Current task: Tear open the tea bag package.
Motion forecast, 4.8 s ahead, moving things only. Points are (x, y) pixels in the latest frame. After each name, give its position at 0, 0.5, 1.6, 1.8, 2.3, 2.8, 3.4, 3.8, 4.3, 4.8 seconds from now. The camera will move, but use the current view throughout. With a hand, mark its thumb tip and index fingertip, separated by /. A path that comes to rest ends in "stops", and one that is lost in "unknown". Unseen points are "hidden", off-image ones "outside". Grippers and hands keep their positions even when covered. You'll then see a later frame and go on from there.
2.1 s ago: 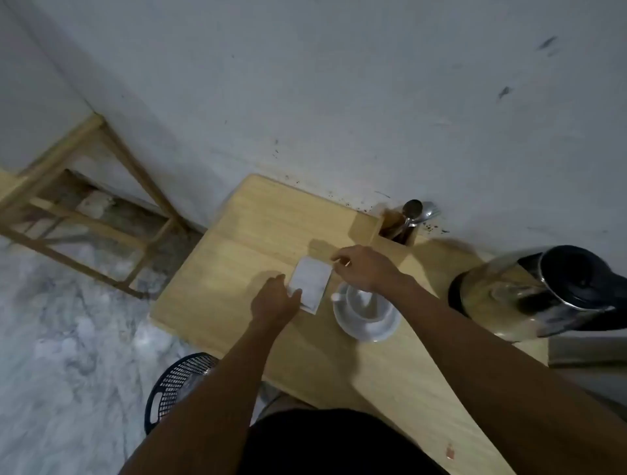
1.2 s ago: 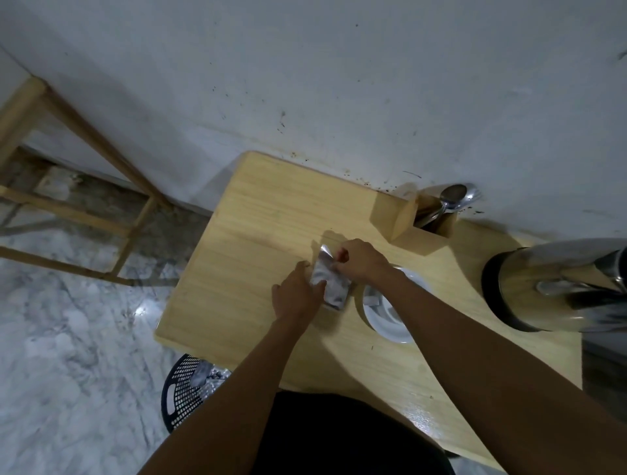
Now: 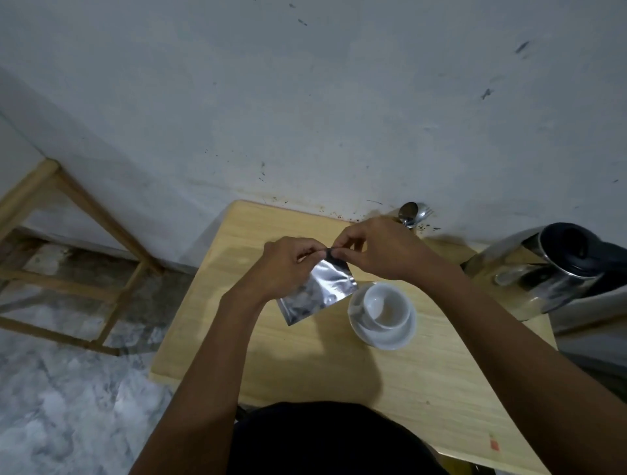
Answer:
silver foil tea packet: (315, 287) (319, 284) (326, 277) (326, 273) (326, 276) (326, 273) (317, 268) (303, 269) (288, 277) (294, 276)
narrow silver foil strip: hidden hidden hidden hidden hidden hidden (343, 239) (373, 247) (331, 283) (316, 299)
left hand: (322, 252)/(330, 257) (328, 243)/(336, 251) (327, 227)/(340, 239) (328, 223)/(342, 233) (329, 229)/(343, 242) (332, 227)/(346, 228) (316, 225)/(325, 231) (297, 230)/(306, 237) (284, 246)/(291, 243) (291, 249)/(293, 243)
right hand: (331, 252)/(332, 252) (336, 246)/(337, 248) (336, 243)/(334, 234) (337, 235)/(335, 231) (334, 237)/(335, 232) (349, 223)/(343, 223) (358, 226)/(353, 226) (396, 232)/(391, 230) (328, 261)/(332, 258) (323, 270)/(315, 267)

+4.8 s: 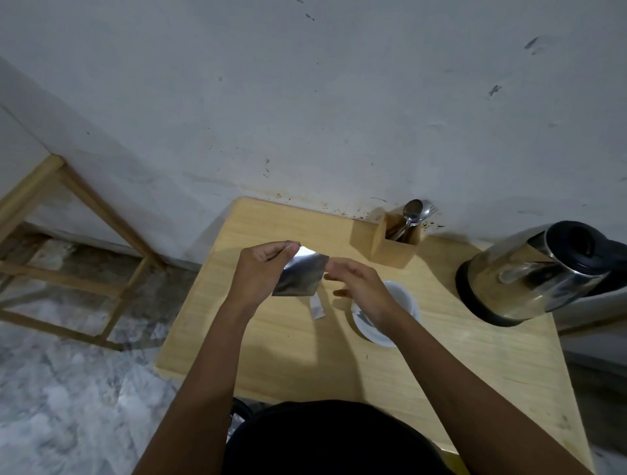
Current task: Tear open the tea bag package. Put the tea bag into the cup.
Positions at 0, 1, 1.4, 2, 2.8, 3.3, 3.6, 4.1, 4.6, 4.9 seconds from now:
silver foil tea packet: (300, 272) (409, 293) (427, 304) (412, 294) (403, 295) (401, 295) (403, 291) (401, 289) (403, 286) (405, 286)
left hand: (296, 245)/(299, 239) (410, 284)/(404, 299) (370, 305)/(358, 290) (362, 309)/(365, 310) (382, 287)/(384, 287) (379, 281)/(382, 280) (385, 284)/(383, 285) (380, 281)/(383, 285) (380, 281)/(381, 281) (387, 282)/(383, 281)
right hand: (328, 266)/(320, 264) (423, 323)/(422, 312) (433, 324)/(437, 325) (424, 305)/(425, 298) (420, 295)/(423, 283) (417, 292)/(417, 291) (422, 288)/(423, 286) (424, 295)/(422, 289) stops

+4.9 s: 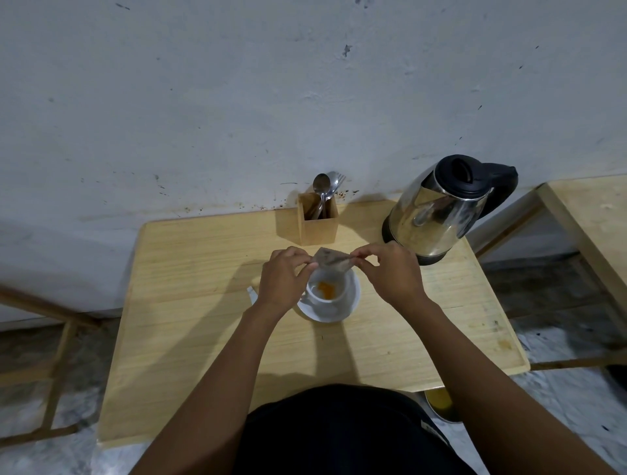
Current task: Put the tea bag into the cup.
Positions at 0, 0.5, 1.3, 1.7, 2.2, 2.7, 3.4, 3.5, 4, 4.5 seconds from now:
silver foil tea packet: (332, 261) (332, 267) (335, 263) (333, 267) (331, 262) (332, 266) (331, 256) (328, 261) (275, 279) (268, 299)
left hand: (314, 262)/(313, 262) (320, 264)/(319, 263) (318, 262)/(317, 264) (320, 263)/(317, 262) (315, 264)/(312, 266) (316, 266)/(315, 266) (290, 248)/(294, 263) (296, 249)/(305, 274) (262, 282)/(266, 283) (260, 300)/(249, 287)
right hand: (352, 260)/(349, 256) (349, 264)/(350, 249) (355, 260)/(353, 260) (346, 261)/(347, 263) (348, 259)/(349, 259) (347, 263)/(349, 262) (353, 270)/(355, 269) (351, 276)/(351, 273) (313, 298)/(324, 264) (309, 296)/(324, 256)

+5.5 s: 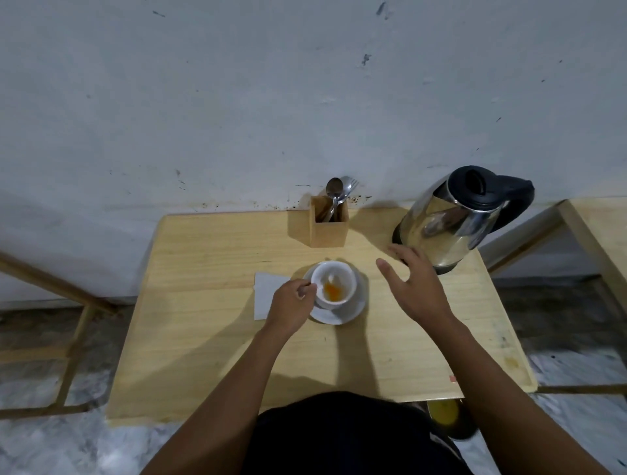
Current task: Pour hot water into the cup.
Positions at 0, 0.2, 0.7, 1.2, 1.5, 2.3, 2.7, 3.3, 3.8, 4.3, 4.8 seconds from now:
steel electric kettle with black handle: (452, 218) (452, 218) (451, 223) (452, 221) (452, 221) (450, 223) (427, 246) (422, 262) (425, 263) (432, 261) (436, 259)
left hand: (313, 285)/(316, 290) (311, 285)/(316, 288) (311, 286)/(314, 288) (314, 286)/(317, 289) (316, 285)/(321, 294) (316, 286)/(321, 278) (315, 284)/(311, 275) stops
right hand: (381, 260)/(387, 245) (436, 244)/(436, 235) (502, 189)/(507, 180) (497, 179)/(501, 196) (496, 179)/(521, 199) (479, 182)/(522, 189) (421, 207)/(475, 201) (387, 234)/(433, 219) (381, 239)/(422, 213) (388, 236)/(427, 210) (391, 236)/(432, 208)

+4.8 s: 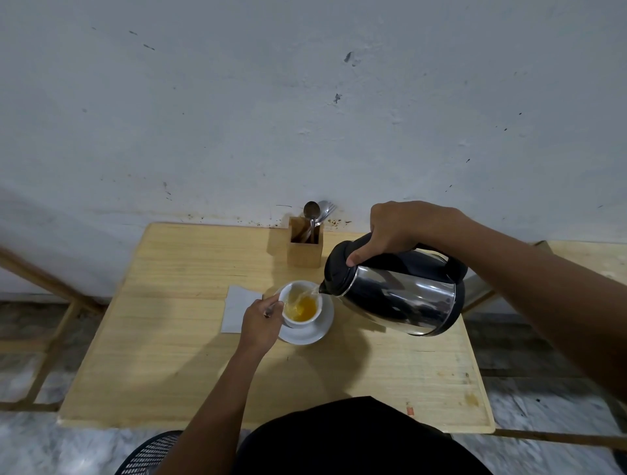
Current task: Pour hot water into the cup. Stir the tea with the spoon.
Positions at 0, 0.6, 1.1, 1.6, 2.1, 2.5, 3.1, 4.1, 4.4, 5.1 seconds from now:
steel electric kettle with black handle: (394, 288) (397, 289) (397, 287) (394, 288) (390, 283) (408, 257) (409, 249) (412, 252) (412, 253) (429, 249)
right hand: (345, 262)/(387, 239) (348, 263)/(391, 241) (350, 263)/(393, 238) (353, 262)/(398, 240) (378, 244)/(428, 238) (449, 207)/(479, 241) (459, 207)/(474, 237) (478, 204)/(492, 234) (480, 210)/(471, 213) (323, 220)/(323, 218)

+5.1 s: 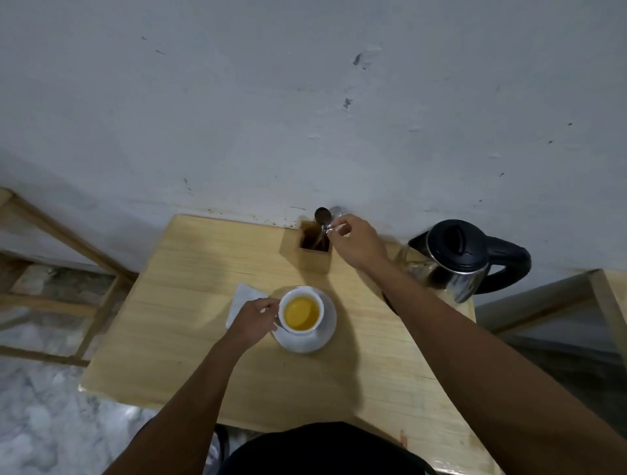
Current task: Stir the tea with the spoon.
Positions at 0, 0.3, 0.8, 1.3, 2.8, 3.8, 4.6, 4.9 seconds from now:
metal spoon: (320, 229) (321, 229) (324, 228) (352, 273) (316, 326) (302, 306) (311, 307) (303, 309)
right hand: (328, 230)/(329, 227) (325, 221)/(326, 214) (322, 222)/(322, 222) (361, 247)/(361, 245) (329, 326)/(331, 318) (303, 296)/(312, 301) (320, 296)/(326, 299) (303, 298)/(312, 302)

